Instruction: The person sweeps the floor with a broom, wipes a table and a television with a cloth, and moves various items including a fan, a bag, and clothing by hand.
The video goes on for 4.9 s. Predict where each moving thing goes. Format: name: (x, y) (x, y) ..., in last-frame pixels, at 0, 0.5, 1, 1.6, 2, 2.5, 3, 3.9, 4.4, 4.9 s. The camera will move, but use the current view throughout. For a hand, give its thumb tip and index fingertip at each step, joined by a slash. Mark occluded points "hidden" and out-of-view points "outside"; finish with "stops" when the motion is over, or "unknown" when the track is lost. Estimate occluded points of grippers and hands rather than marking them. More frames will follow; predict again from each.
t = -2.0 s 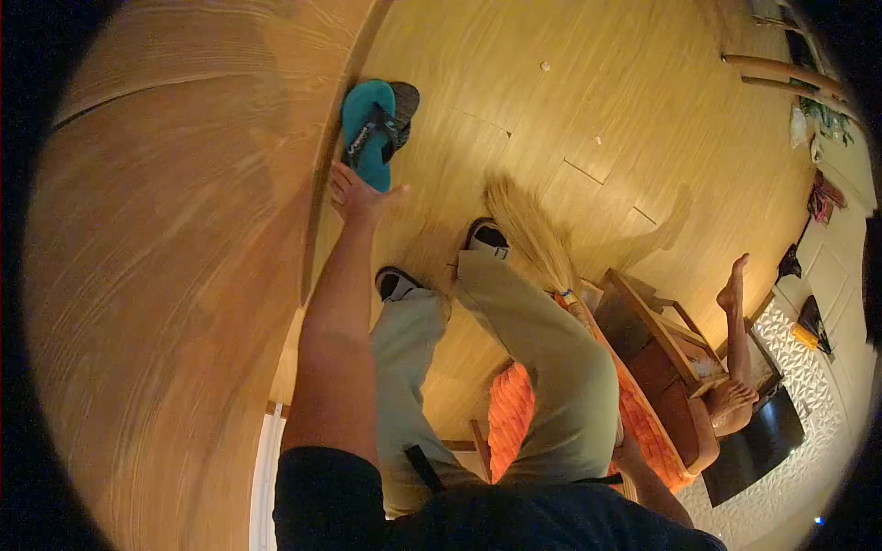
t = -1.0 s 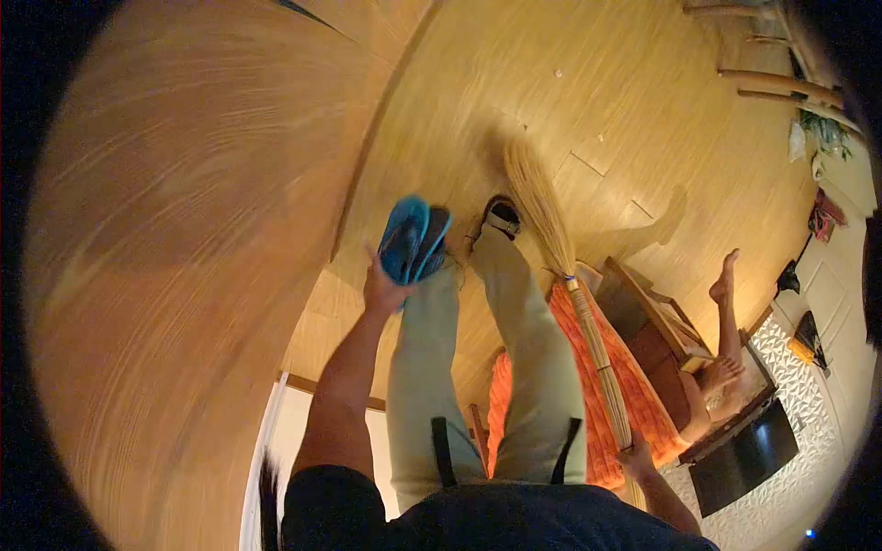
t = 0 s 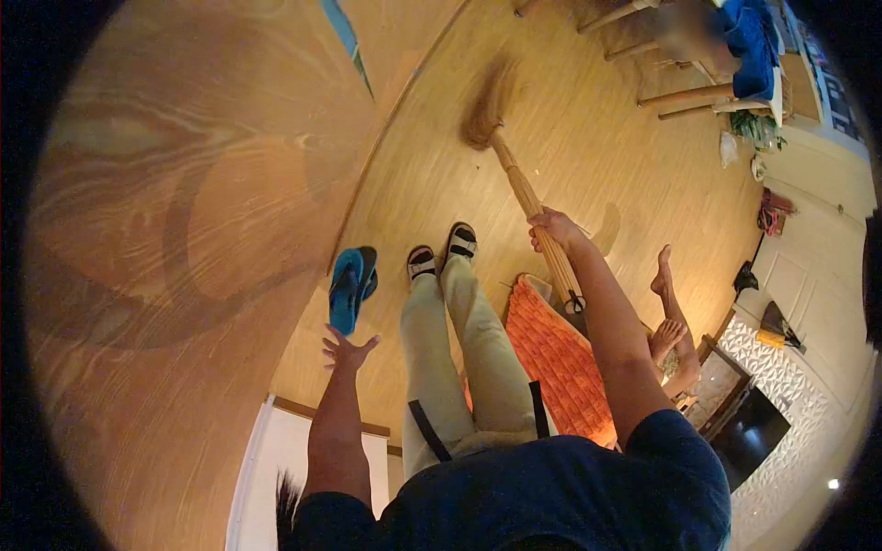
straw broom: (513, 172) (564, 226) (489, 262) (679, 225) (650, 135) (628, 4) outside (642, 35) (577, 10) (652, 183)
pair of teal and black flip-flops: (351, 287) (361, 259) stops
left hand: (376, 342)/(323, 327) (368, 370)/(340, 351) (409, 340)/(391, 332) (507, 300)/(472, 275) (532, 197)/(495, 174) (581, 199)/(536, 169) (623, 153)/(576, 141) (538, 196)/(515, 163) (498, 216)/(461, 189) (524, 171)/(490, 145)
right hand: (531, 216)/(529, 216) (567, 306)/(567, 294) (507, 310)/(501, 303) (678, 292)/(673, 279) (691, 279)/(692, 273) (639, 45)/(641, 54) outside (721, 125)/(715, 130) (594, 65)/(598, 73) (657, 239)/(660, 243)

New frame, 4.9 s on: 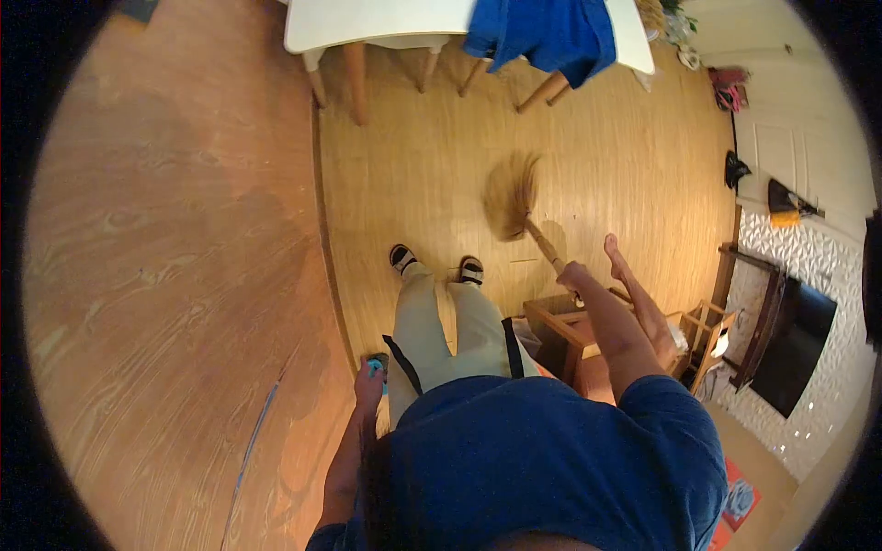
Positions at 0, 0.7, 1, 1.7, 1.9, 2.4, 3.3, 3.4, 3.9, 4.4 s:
straw broom: (535, 231) (518, 264) (612, 245) (600, 247) (597, 247) (676, 167) (702, 214) (703, 200) (740, 257) (730, 335)
left hand: (383, 371)/(363, 357) (440, 357)/(419, 338) (469, 337)/(455, 314) (550, 156)/(531, 137) (561, 133)/(543, 114) (516, 125)/(500, 117) (692, 155)/(681, 146) (690, 152)/(680, 146) (710, 167)/(702, 158) (746, 236)/(742, 229)
right hand: (556, 286)/(564, 282) (540, 304)/(540, 295) (612, 281)/(611, 275) (590, 349)/(586, 355) (594, 245)/(595, 248) (667, 184)/(664, 187) (692, 216)/(690, 219) (693, 212)/(690, 215) (733, 285)/(728, 287) (732, 325)/(728, 326)

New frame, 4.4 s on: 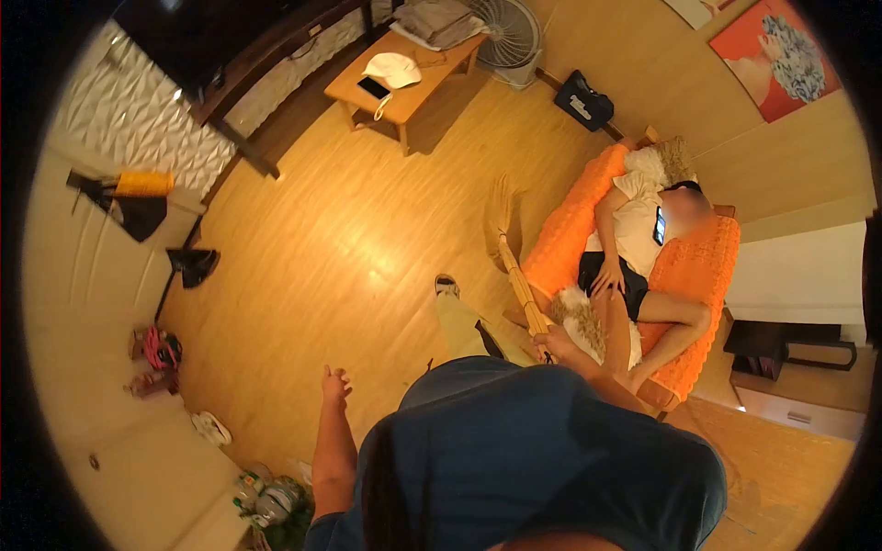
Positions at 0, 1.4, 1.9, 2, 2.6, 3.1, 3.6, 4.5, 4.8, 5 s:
straw broom: (513, 269) (482, 72) (467, 86) (465, 86) (368, 223) (345, 125) (303, 127) (301, 112) (301, 108) (305, 126)
left hand: (339, 369)/(326, 363) (391, 240)/(375, 258) (420, 188)/(400, 203) (421, 196)/(403, 211) (425, 355)/(416, 370) (407, 333)/(403, 346) (390, 262)/(394, 277) (348, 183)/(346, 203) (337, 162)/(333, 183) (352, 182)/(347, 202)
right hand: (534, 339)/(538, 338) (480, 89)/(482, 91) (490, 97)/(490, 95) (500, 93)/(493, 91) (422, 210)/(423, 208) (398, 129)/(391, 128) (337, 114)/(340, 116) (317, 66)/(320, 67) (324, 111)/(319, 111) (333, 127)/(331, 125)

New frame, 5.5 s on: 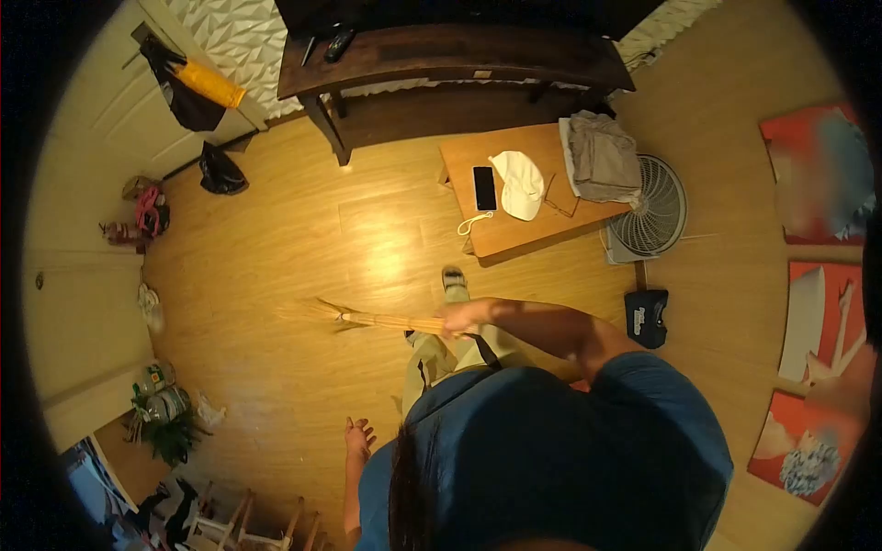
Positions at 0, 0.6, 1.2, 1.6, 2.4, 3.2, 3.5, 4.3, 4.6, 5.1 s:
straw broom: (372, 320) (567, 311) (587, 312) (581, 295) (607, 281) (469, 268) (410, 226) hidden hidden hidden
left hand: (363, 421)/(350, 413) (406, 331)/(386, 323) (457, 307)/(455, 309) (462, 304)/(443, 295) (517, 302)/(493, 295) outside (536, 516)/(505, 525) unknown
right hand: (449, 339)/(441, 333) (618, 368)/(619, 361) (624, 346)/(629, 348) (623, 325)/(626, 328) (658, 316)/(658, 317) (592, 259)/(571, 251) (497, 205)/(481, 204) (307, 337)/(312, 329) (265, 431)/(267, 423) (259, 536)/(258, 535)

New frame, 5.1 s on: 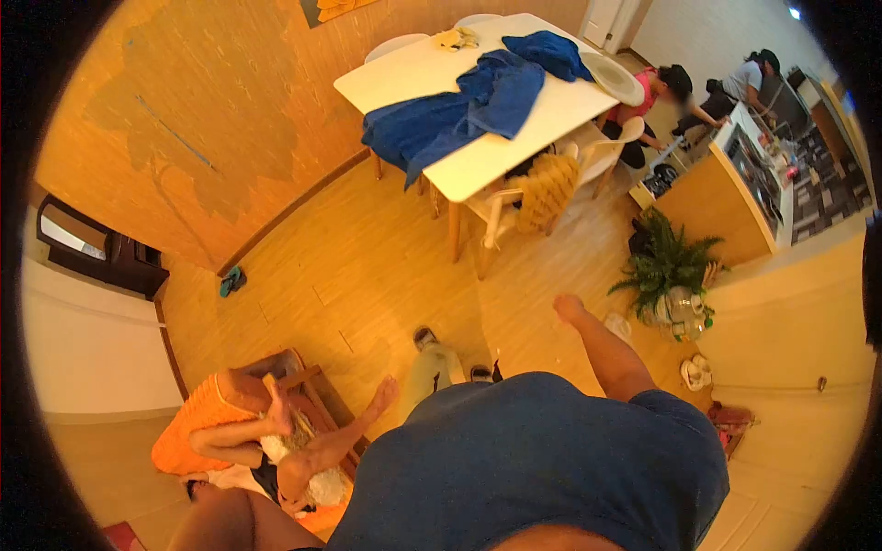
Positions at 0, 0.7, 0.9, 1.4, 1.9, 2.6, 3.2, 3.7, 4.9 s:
pale yellow cloth: (456, 39) (456, 39) (456, 39) (456, 39) (456, 39) (456, 39) (462, 42) (464, 42) (376, 264)
white chair with wooden legs: (606, 152) (606, 152) (606, 152) (606, 152) (606, 152) (606, 152) (606, 152) (618, 143) (506, 95)
left hand: (147, 550)/(120, 517) (319, 121)/(318, 122) (338, 119)/(343, 126) (354, 105)/(361, 113) (345, 108)/(353, 115) (384, 82)/(377, 68) (456, 63)/(461, 51) (453, 55)/(451, 43) (384, 241)/(398, 258)
right hand: (557, 312)/(558, 307) (500, 164)/(515, 172) (506, 171)/(514, 190) (494, 177)/(491, 207) (492, 188)/(489, 219) (508, 208)/(511, 210) (611, 146)/(607, 159) (608, 159)/(611, 168) (374, 297)/(387, 314)

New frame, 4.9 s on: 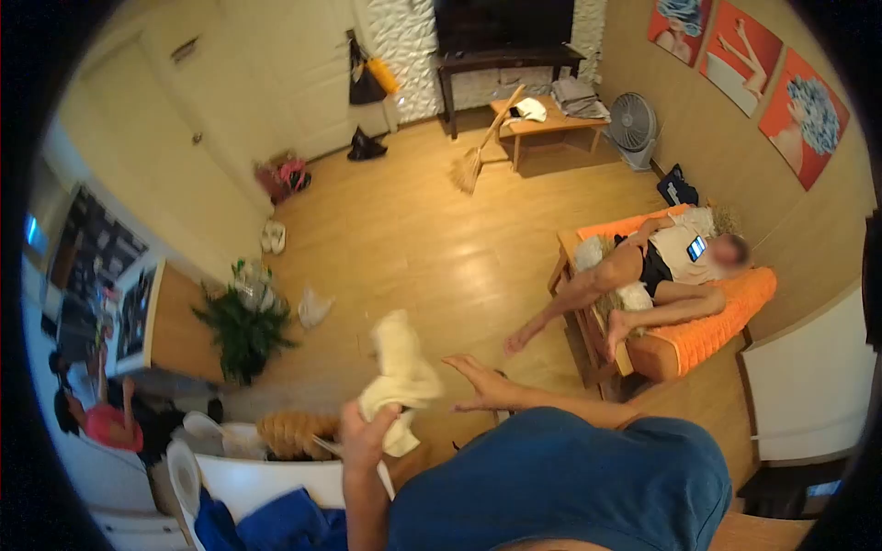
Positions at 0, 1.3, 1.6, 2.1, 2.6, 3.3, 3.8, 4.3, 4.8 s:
pale yellow cloth: (397, 379) (493, 82) (501, 45) (512, 27) (526, 30) (515, 47) (490, 47) (535, 50) (472, 52)
left hand: (393, 409)/(393, 394) (480, 98)/(480, 107) (481, 54)/(483, 57) (508, 34)/(518, 36) (523, 34)/(519, 36) (429, 41)/(428, 47) (427, 45)/(427, 48) (432, 50)/(429, 53) (455, 58)/(446, 56)
right hand: (454, 393)/(448, 374) (512, 85)/(503, 89) (512, 48)/(502, 51) (519, 33)/(516, 38) (531, 38)/(530, 39) (512, 53)/(514, 49) (483, 53)/(482, 54) (528, 49)/(535, 48) (456, 57)/(454, 57)

